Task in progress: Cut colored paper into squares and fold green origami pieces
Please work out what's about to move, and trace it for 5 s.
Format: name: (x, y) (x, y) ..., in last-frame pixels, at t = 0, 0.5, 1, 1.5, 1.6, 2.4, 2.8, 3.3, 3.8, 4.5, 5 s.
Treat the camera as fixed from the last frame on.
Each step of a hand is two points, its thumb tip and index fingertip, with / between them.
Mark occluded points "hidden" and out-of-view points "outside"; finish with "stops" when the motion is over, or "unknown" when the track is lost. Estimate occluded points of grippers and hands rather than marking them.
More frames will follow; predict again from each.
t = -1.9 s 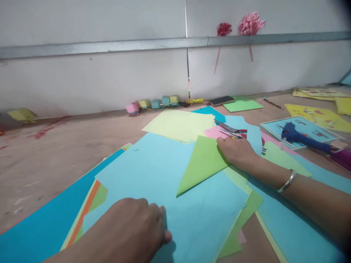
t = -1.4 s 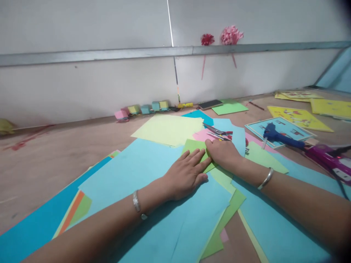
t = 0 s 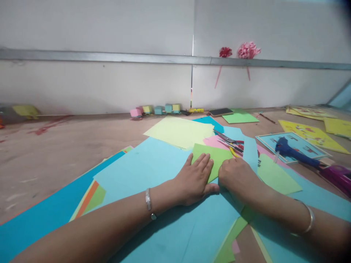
green folded paper triangle: (213, 159) (199, 139) (196, 140) (192, 143) (193, 143) (196, 149) (198, 147) (196, 148) (196, 148) (198, 151) (194, 152)
silver utility knife: (227, 145) (227, 145) (227, 145) (227, 145) (227, 145) (227, 145) (227, 145) (227, 145) (227, 145) (233, 136) (219, 148)
left hand: (222, 187)/(214, 163) (184, 149)/(193, 141) (191, 151)/(187, 154) (190, 156)/(183, 159) (189, 155)/(182, 159) (187, 154)/(183, 154) (190, 157)/(202, 158) (176, 160)/(178, 165) (180, 161)/(181, 168) (198, 157)/(192, 157) (196, 159)/(196, 146)
right hand: (231, 173)/(228, 178) (224, 153)/(222, 157) (219, 153)/(217, 156) (220, 157)/(220, 160) (219, 157)/(220, 161) (219, 157)/(223, 158) (216, 160)/(212, 161) (222, 166)/(219, 169) (235, 162)/(230, 165) (238, 145)/(239, 146) (231, 152)/(229, 155)

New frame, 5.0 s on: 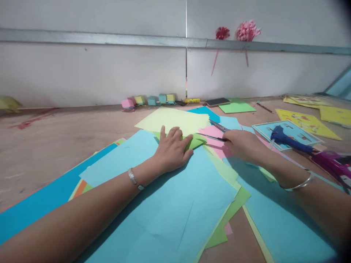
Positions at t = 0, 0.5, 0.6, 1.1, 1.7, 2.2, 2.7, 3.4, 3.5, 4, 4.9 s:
green folded paper triangle: (189, 142) (186, 145) (184, 143) (150, 146) (153, 145) (155, 141) (155, 141) (155, 141) (155, 141) (155, 141) (175, 148)
silver utility knife: (215, 138) (209, 142) (208, 140) (207, 139) (209, 144) (205, 146) (206, 148) (203, 151) (203, 152) (198, 155) (191, 158)
left hand: (192, 149)/(192, 136) (186, 151)/(183, 138) (188, 147)/(181, 139) (187, 147)/(179, 144) (186, 143)/(189, 137) (188, 146)/(194, 139) unknown
right hand: (227, 141)/(225, 144) (221, 145)/(219, 148) (214, 144)/(214, 145) (219, 139)/(214, 141) (217, 139)/(206, 142) (212, 143)/(201, 147) (210, 146)/(202, 150) (209, 149)/(198, 153) (208, 149)/(197, 154) (203, 153)/(191, 157) (197, 156)/(184, 159)

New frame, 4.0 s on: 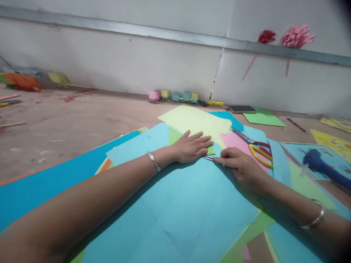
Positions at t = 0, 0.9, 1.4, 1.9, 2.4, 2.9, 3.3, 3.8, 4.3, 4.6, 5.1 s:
green folded paper triangle: (175, 137) (194, 148) (192, 147) (192, 147) (193, 149) (191, 145) (190, 135) (192, 137) (224, 128) (226, 135) (225, 134)
green paper strip: hidden hidden hidden hidden hidden (201, 152) (201, 151) (246, 140) (261, 144) stops
silver utility knife: (217, 161) (209, 162) (205, 162) (193, 164) (177, 181) (186, 181) stops
left hand: (209, 149)/(214, 142) (195, 151)/(202, 148) (195, 151)/(202, 148) (194, 151)/(201, 148) (194, 150)/(202, 144) (184, 138)/(196, 134) (179, 132)/(187, 131) (185, 129)/(191, 131) (188, 128)/(188, 134) (185, 130)/(184, 134) (196, 147)/(194, 145)
right hand: (225, 160)/(210, 161) (219, 162)/(204, 162) (213, 163)/(198, 163) (194, 165)/(183, 165) (184, 180)/(171, 181) (210, 151)/(204, 142) (222, 142)/(213, 138) (255, 134)/(253, 127) (246, 143)/(236, 137) (246, 143)/(235, 143) (217, 165)/(212, 155)

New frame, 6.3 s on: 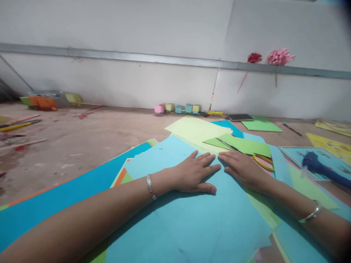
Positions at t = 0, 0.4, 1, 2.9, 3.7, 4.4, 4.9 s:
pale yellow paper sheet: (196, 131) (196, 131) (196, 131) (211, 172) (214, 168) (210, 174) (210, 173)
left hand: (218, 196)/(221, 167) (217, 196)/(221, 168) (186, 143)/(183, 140) (196, 210)/(202, 214) (206, 168)/(203, 175) (189, 172)/(182, 172) (189, 173)/(183, 172)
right hand: (225, 166)/(218, 157) (226, 165)/(220, 158) (225, 165)/(219, 161) (237, 151)/(247, 129) unknown

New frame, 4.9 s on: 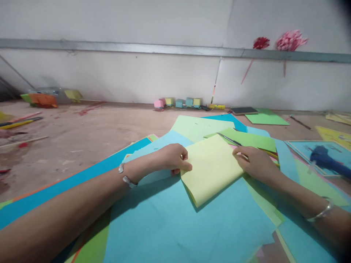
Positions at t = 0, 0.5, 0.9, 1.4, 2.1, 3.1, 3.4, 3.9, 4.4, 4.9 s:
left hand: (190, 169)/(183, 168) (191, 165)/(186, 163) (191, 165)/(186, 163) (192, 166)/(186, 163) (190, 165)/(186, 163) (190, 171)/(197, 174) (202, 179)/(199, 170) (202, 179)/(209, 169) stops
right hand: (239, 156)/(234, 158) (241, 157)/(234, 156) (240, 157)/(240, 164) (240, 158)/(241, 165) (239, 156)/(240, 164) (238, 158)/(240, 162) (242, 157)/(241, 161) (251, 159)/(248, 162) (234, 162)/(234, 170) (245, 157)/(241, 158)

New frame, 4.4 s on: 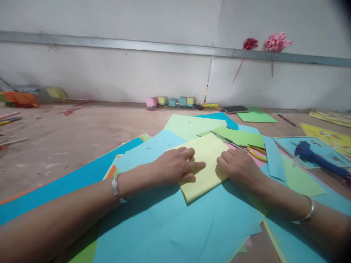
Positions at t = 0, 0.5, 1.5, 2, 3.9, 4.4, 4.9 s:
pale yellow paper sheet: (205, 165) (205, 164) (202, 160) (202, 160) (203, 161) (209, 161) (214, 138)
left hand: (196, 178)/(202, 167) (194, 177)/(201, 167) (235, 192)/(234, 172) (211, 226)/(216, 185) (222, 241)/(211, 189) (228, 242)/(214, 191) (185, 126)/(182, 130)
right hand: (225, 158)/(226, 167) (237, 153)/(233, 155) (231, 160)/(227, 153) (233, 155)/(227, 152) (246, 173)/(242, 179) (227, 150)/(231, 155) (235, 137)/(234, 138)

